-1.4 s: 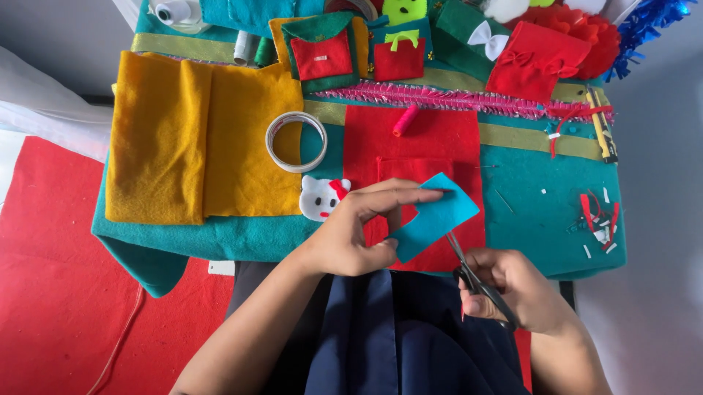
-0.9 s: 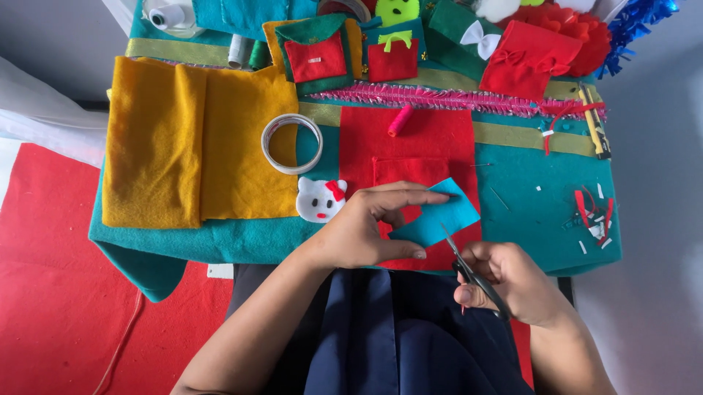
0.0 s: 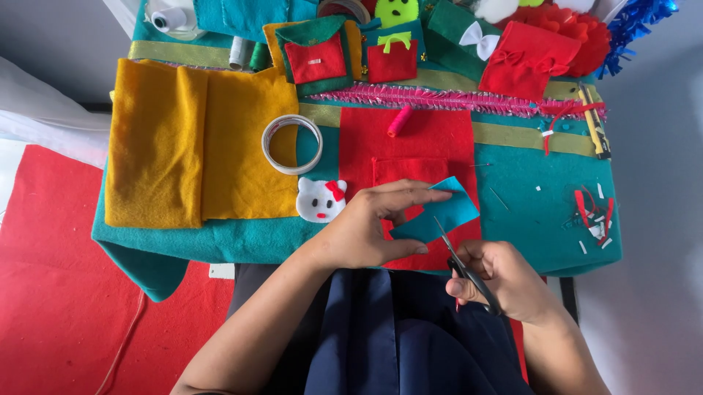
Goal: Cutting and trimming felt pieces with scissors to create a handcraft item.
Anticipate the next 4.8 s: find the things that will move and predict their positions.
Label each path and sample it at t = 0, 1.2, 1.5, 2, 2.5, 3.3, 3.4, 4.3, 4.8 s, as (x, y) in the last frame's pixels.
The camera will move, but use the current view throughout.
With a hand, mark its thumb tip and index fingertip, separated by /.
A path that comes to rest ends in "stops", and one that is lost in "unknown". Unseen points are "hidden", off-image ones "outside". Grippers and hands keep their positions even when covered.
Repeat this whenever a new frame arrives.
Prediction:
black-handled scissors: (464, 269) (462, 270) (463, 271) (466, 274) (466, 272) (466, 271) (465, 271) (473, 257) (473, 252)
turquoise felt piece: (432, 217) (432, 220) (432, 221) (435, 225) (440, 232) (440, 231) (439, 231) (405, 190) (374, 146)
turquoise felt square: hidden hidden hidden hidden hidden hidden hidden (423, 156) (381, 92)
left hand: (430, 251)/(450, 195) (428, 250)/(448, 198) (426, 253)/(449, 199) (430, 258)/(454, 201) (439, 266)/(462, 210) (438, 267)/(461, 208) (436, 267)/(460, 208) (417, 210)/(414, 143) (385, 155)/(372, 125)
right hand: (444, 286)/(455, 282) (440, 294)/(462, 285) (440, 294)/(462, 288) (444, 302)/(457, 286) (442, 297)/(456, 286) (443, 296)/(459, 284) (442, 295)/(459, 284) (445, 277)/(459, 257) (445, 266)/(456, 236)

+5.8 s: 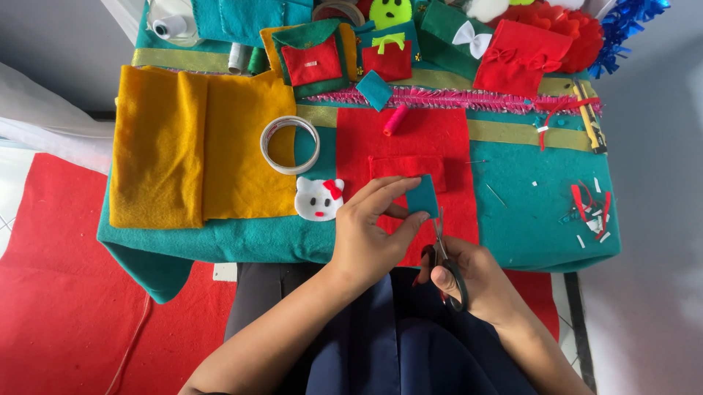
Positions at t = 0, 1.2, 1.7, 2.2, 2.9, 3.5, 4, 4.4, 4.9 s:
turquoise felt piece: (422, 197) (426, 204) (424, 204) (425, 208) (427, 209) (424, 208) (424, 208) (424, 205) (428, 211)
left hand: (422, 214)/(420, 182) (428, 221)/(426, 188) (430, 224)/(404, 173) (430, 227)/(409, 173) (428, 228)/(408, 173) (426, 228)/(407, 173) (426, 229)/(408, 172) (425, 220)/(404, 168) (427, 225)/(407, 170)
right hand: (426, 271)/(423, 270) (419, 267)/(425, 271) (415, 267)/(430, 259) (420, 272)/(434, 265) stops

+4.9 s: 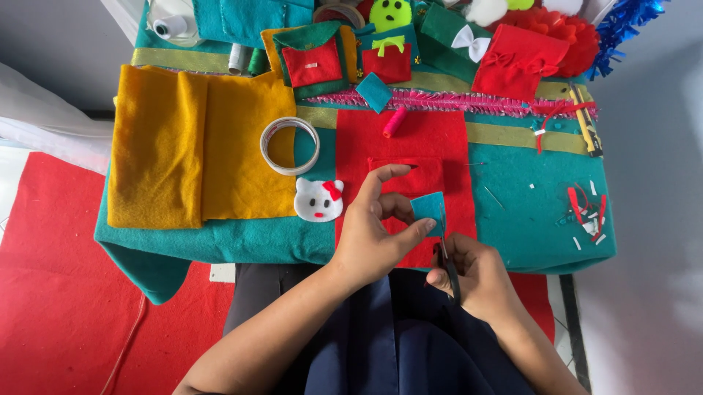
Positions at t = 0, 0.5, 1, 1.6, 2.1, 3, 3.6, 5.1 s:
turquoise felt piece: (428, 212) (428, 211) (428, 212) (427, 216) (430, 219) (432, 216) (433, 220) (431, 192)
left hand: (427, 225)/(407, 170) (428, 225)/(407, 168) (428, 219)/(405, 163) (426, 224)/(404, 164) (430, 228)/(408, 163) (433, 225)/(411, 161) (432, 229)/(411, 163) (425, 213)/(427, 185)
right hand: (421, 278)/(436, 268) (420, 272)/(437, 270) (420, 273)/(435, 268) (420, 271)/(433, 269) (421, 272)/(435, 268) (420, 264)/(442, 269) (419, 260)/(436, 265) (427, 271)/(433, 273)

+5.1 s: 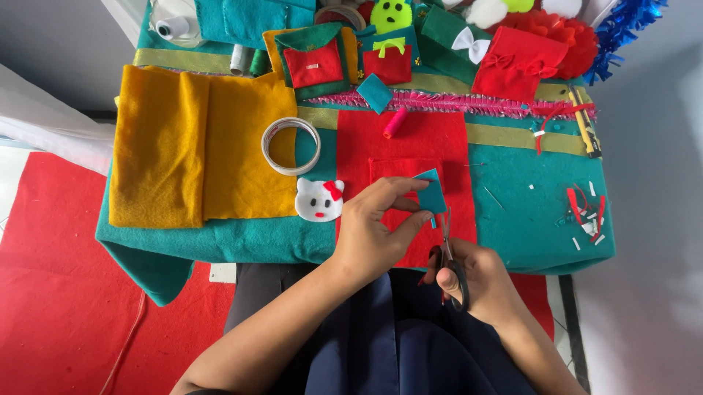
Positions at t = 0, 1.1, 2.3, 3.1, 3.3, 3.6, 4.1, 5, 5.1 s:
turquoise felt piece: (431, 192) (435, 198) (440, 203) (443, 203) (443, 203) (443, 204) (444, 206) (446, 217) (447, 217)
left hand: (425, 213)/(427, 185) (432, 217)/(435, 183) (437, 220)/(442, 187) (438, 221)/(444, 185) (438, 221)/(445, 187) (438, 221)/(445, 187) (440, 224)/(445, 188) (445, 231)/(450, 198) (446, 231)/(451, 198)

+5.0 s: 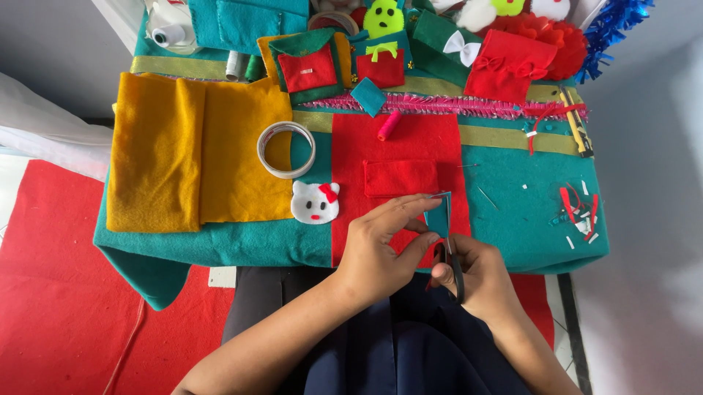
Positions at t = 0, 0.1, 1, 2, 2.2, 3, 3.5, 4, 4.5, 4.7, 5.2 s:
black-handled scissors: (450, 255) (451, 255) (456, 250) (453, 244) (498, 226) (515, 201) stops
turquoise felt piece: (437, 216) (438, 216) (444, 219) (436, 213) (410, 201) (362, 228) (361, 218) (361, 218) (361, 218) (361, 218) hidden
thin turquoise felt strip: hidden hidden hidden (464, 208) (464, 208) (464, 208) (441, 223) (418, 231) (414, 225) (412, 227) (405, 222)
left hand: (438, 230)/(442, 197) (439, 231)/(442, 198) (446, 235)/(449, 200) (436, 228)/(439, 194) (406, 217)/(410, 186) (347, 230)/(367, 220) (407, 229)/(432, 227) (411, 229)/(415, 220) (411, 240)/(417, 223) (413, 236)/(416, 224) (404, 229)/(408, 222)
right hand: (423, 266)/(440, 273) (423, 267)/(441, 272) (430, 265)/(442, 268) (427, 259)/(447, 266) (468, 236)/(490, 232) (480, 214)/(483, 202) (438, 245)/(437, 243) (424, 239)/(424, 241) (416, 228)/(419, 232) (417, 231)/(418, 232) (411, 224)/(410, 214)

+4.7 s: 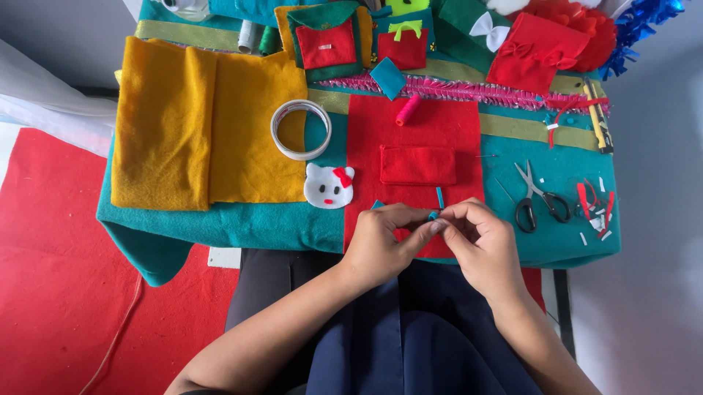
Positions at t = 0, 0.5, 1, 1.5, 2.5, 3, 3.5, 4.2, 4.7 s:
thin turquoise felt strip: (433, 216) (426, 211) (401, 153) (396, 157) (393, 157) (388, 145) (405, 142) (406, 176) (404, 183)
left hand: (435, 226)/(437, 213) (424, 218)/(428, 211) (395, 194)/(400, 174) (390, 202)/(395, 178) (383, 210)/(382, 164) (381, 209)/(383, 164) (388, 197)/(384, 171) (393, 182)/(391, 181) (397, 186)/(399, 182)
right hand: (436, 220)/(437, 221) (432, 213)/(431, 203) (402, 144)/(402, 142) (395, 148)/(395, 148) (399, 149)/(398, 144) (396, 155)/(393, 142) (406, 143)/(405, 146) (400, 171)/(398, 168) (421, 180)/(407, 181)

